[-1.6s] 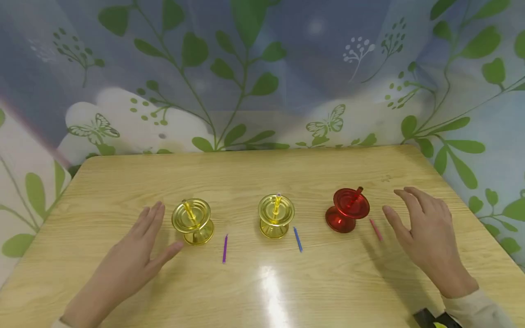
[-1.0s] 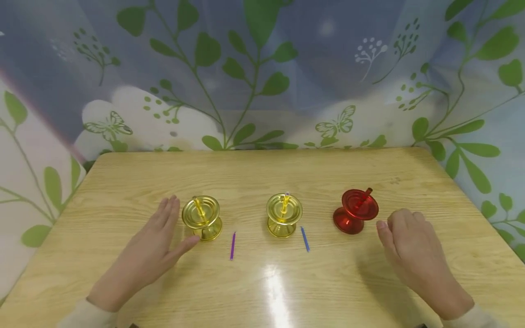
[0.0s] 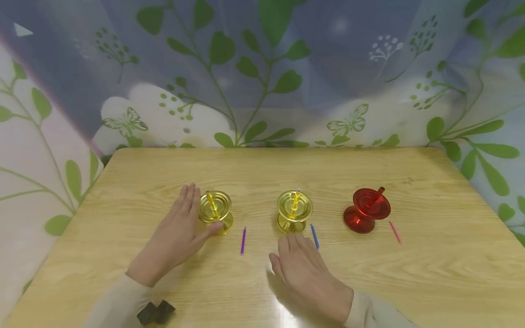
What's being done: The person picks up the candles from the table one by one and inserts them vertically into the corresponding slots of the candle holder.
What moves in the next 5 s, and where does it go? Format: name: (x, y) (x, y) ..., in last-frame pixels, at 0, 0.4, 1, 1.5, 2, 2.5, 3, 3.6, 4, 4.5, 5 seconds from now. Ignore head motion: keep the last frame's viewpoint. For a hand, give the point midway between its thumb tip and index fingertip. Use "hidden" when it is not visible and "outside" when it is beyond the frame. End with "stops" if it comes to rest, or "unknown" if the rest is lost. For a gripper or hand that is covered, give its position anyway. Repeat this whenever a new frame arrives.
purple candle: (243, 241) (243, 241) (243, 241) (243, 241) hidden hidden hidden hidden (236, 208) (233, 205) (229, 201)
right hand: (279, 252) (271, 248) (252, 247) (247, 245) (247, 237) (253, 238) (249, 236) (243, 220) (242, 214) (239, 211) (236, 208)

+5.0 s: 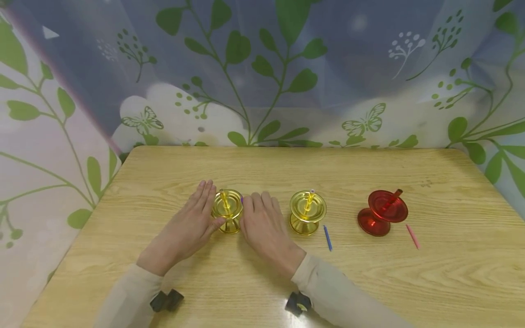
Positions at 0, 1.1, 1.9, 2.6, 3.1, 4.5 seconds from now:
purple candle: (242, 200) (221, 179) (215, 182) (214, 181) (214, 180) (219, 178)
right hand: (249, 207) (223, 181) (219, 185) (219, 186) (220, 183) (223, 182)

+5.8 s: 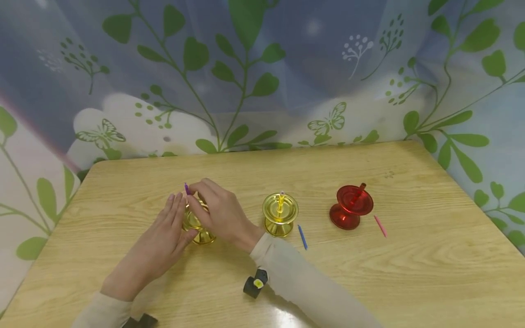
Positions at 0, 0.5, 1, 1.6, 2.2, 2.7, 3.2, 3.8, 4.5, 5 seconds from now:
right hand: (191, 195) (192, 198) (195, 198) (198, 197) (217, 212) (247, 223) (286, 222) (311, 224) (305, 230) (301, 229)

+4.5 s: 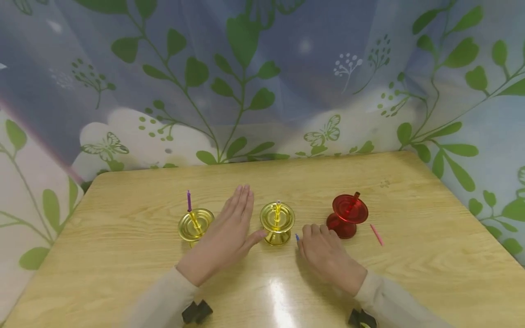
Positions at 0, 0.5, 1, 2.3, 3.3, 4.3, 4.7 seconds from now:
blue candle: (298, 239) hidden hidden hidden (304, 199) (280, 192) (280, 193)
left hand: (259, 211) (271, 214) stops
right hand: (302, 237) (298, 237) (297, 239) (301, 226) (306, 206) (281, 190) unknown

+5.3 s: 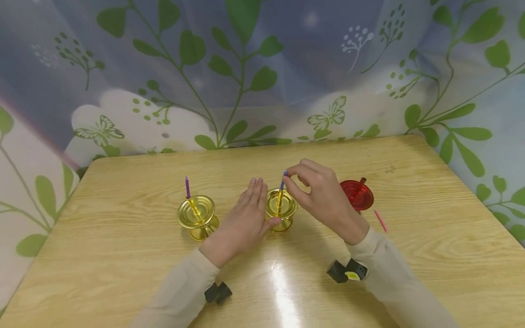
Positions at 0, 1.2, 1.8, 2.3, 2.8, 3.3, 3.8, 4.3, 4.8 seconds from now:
right hand: (283, 179) (282, 180) (282, 180) (282, 180) (282, 179) (282, 178) (281, 179) (302, 189) (353, 203)

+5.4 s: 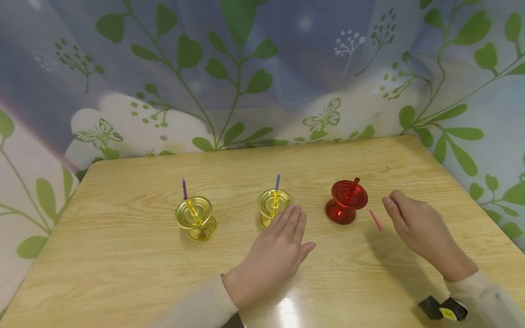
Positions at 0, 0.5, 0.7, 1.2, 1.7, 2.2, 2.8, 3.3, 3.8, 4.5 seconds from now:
pink candle: (376, 220) (376, 220) (376, 220) hidden hidden hidden hidden hidden hidden (373, 173)
left hand: (307, 226) (323, 203) (329, 199) unknown
right hand: (382, 205) (382, 207) (378, 209) (373, 212) (370, 213) (368, 214) (369, 213) (368, 211) (374, 201) (368, 180)

